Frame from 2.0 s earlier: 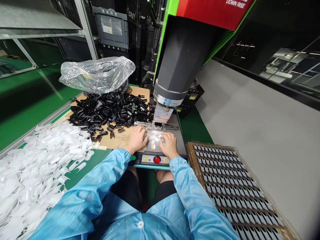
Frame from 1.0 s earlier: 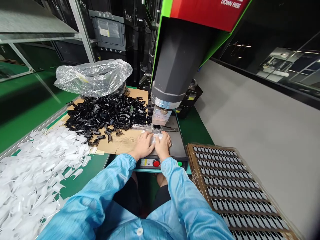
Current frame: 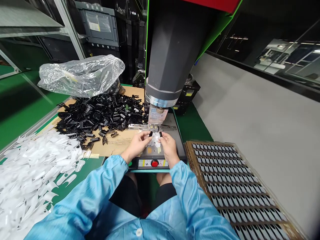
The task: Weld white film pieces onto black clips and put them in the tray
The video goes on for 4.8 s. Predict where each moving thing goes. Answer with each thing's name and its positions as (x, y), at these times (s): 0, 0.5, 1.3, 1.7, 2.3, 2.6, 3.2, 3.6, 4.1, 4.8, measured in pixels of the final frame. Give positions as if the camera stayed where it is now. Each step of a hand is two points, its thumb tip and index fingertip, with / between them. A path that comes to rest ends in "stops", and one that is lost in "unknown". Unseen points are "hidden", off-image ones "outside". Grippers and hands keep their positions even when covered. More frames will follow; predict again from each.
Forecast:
black clip with white film: (150, 134) (155, 160) (152, 164) (153, 166) (153, 169) (153, 169) (153, 169) (153, 169) (154, 169) (162, 184)
black clip with white film: (161, 134) (160, 160) (164, 165) (163, 169) (162, 173) (163, 170) (163, 169) (163, 170) (163, 170) (164, 186)
left hand: (153, 137)/(152, 133) (157, 166)/(155, 158) (152, 164)/(153, 161) (152, 166)/(156, 160) (152, 169)/(158, 162) (152, 169)/(158, 161) (152, 169)/(157, 162) (152, 169)/(157, 162) (152, 169)/(157, 162) (161, 187)/(159, 181)
right hand: (159, 136)/(160, 133) (158, 163)/(160, 156) (164, 165)/(165, 159) (165, 168)/(164, 161) (162, 173)/(163, 165) (162, 171)/(163, 164) (162, 171)/(166, 169) (162, 173)/(166, 171) (162, 173)/(165, 171) (158, 187)/(161, 179)

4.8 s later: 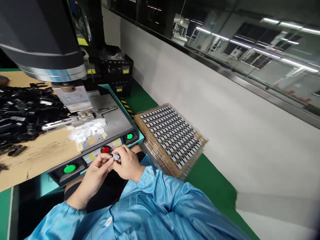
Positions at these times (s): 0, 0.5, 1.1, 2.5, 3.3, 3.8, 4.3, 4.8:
black clip with white film: (113, 157) (191, 139) (198, 138) hidden hidden hidden hidden hidden
black clip with white film: (117, 157) (192, 138) (199, 137) hidden hidden hidden hidden hidden
white film piece: hidden hidden hidden hidden hidden (101, 125) (104, 116) (88, 109)
left hand: (111, 160)/(110, 157) (115, 165)/(113, 161) (110, 177)/(109, 176) (112, 171)/(111, 173) (59, 130)/(66, 127) (63, 126)/(68, 128) (62, 120)/(70, 117) (79, 117)/(86, 115)
right hand: (113, 162)/(112, 154) (189, 139)/(190, 136) (197, 138)/(198, 137) (193, 128)/(191, 126) (102, 125)/(100, 122) (101, 125)/(101, 125) (105, 116)/(106, 114) (92, 111)/(87, 112)

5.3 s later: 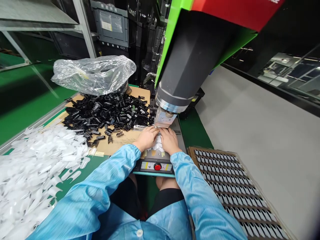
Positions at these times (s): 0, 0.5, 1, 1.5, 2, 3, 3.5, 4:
black clip: hidden hidden (117, 139) (129, 138) (127, 140) (123, 143) (153, 129) hidden
left hand: (157, 137)/(161, 132) (116, 139)/(113, 135) (117, 141)/(119, 137) (130, 140)/(132, 137) (124, 146)/(132, 142) (125, 147)/(125, 147) (150, 133)/(152, 131) (157, 135)/(159, 128)
right hand: (162, 136)/(159, 128) (132, 138)/(130, 130) (127, 136)/(126, 133) (161, 135)/(160, 132) (163, 135)/(161, 128) stops

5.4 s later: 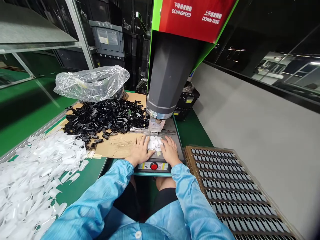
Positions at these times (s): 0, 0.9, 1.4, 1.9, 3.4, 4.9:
black clip: hidden (153, 130) (153, 130) (152, 128) (151, 166) (150, 167)
black clip: hidden (156, 130) (156, 130) (156, 129) (155, 166) (154, 167)
left hand: (154, 151)/(148, 137) (155, 150)/(150, 137) (154, 142)/(151, 131) (153, 129)/(154, 128) (152, 170)/(151, 165) (151, 168)/(149, 163)
right hand: (162, 145)/(161, 139) (163, 143)/(162, 141) (159, 136)/(161, 131) (156, 129)/(156, 129) (153, 170)/(155, 164) (154, 170)/(158, 164)

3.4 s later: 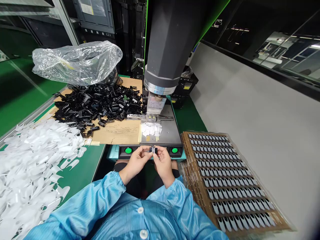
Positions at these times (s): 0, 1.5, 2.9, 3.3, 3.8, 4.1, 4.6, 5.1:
black clip: (151, 149) (150, 151) (149, 151) (149, 151) (150, 152) (149, 152) (157, 165) (266, 211)
black clip: (155, 150) (155, 151) (159, 152) (159, 152) (159, 152) (158, 151) (159, 169) (272, 212)
left hand: (152, 153)/(151, 149) (152, 152)/(149, 147) (149, 150)/(153, 147) (149, 150)/(153, 148) (149, 150)/(153, 148) (149, 150)/(153, 147) (156, 168)/(154, 165) (158, 175)/(155, 172)
right hand: (154, 153)/(155, 148) (154, 153)/(158, 147) (159, 151)/(162, 150) (159, 152)/(162, 152) (159, 152)/(161, 152) (159, 152)/(161, 151) (153, 171)/(156, 162) (262, 209)/(264, 204)

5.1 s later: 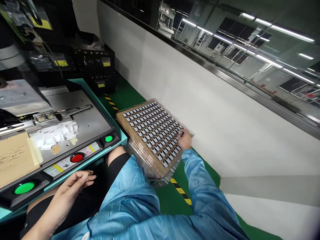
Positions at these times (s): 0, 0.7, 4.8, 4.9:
black clip: (181, 134) (189, 134) hidden hidden
black clip: (182, 133) (190, 133) hidden hidden
brown cardboard sheet: hidden hidden (151, 98) (160, 107)
left hand: (89, 175)/(91, 172) (94, 186)/(91, 188) unknown
right hand: (179, 134)/(180, 131) (190, 135)/(191, 133) (188, 158)/(185, 162) (189, 157)/(186, 161)

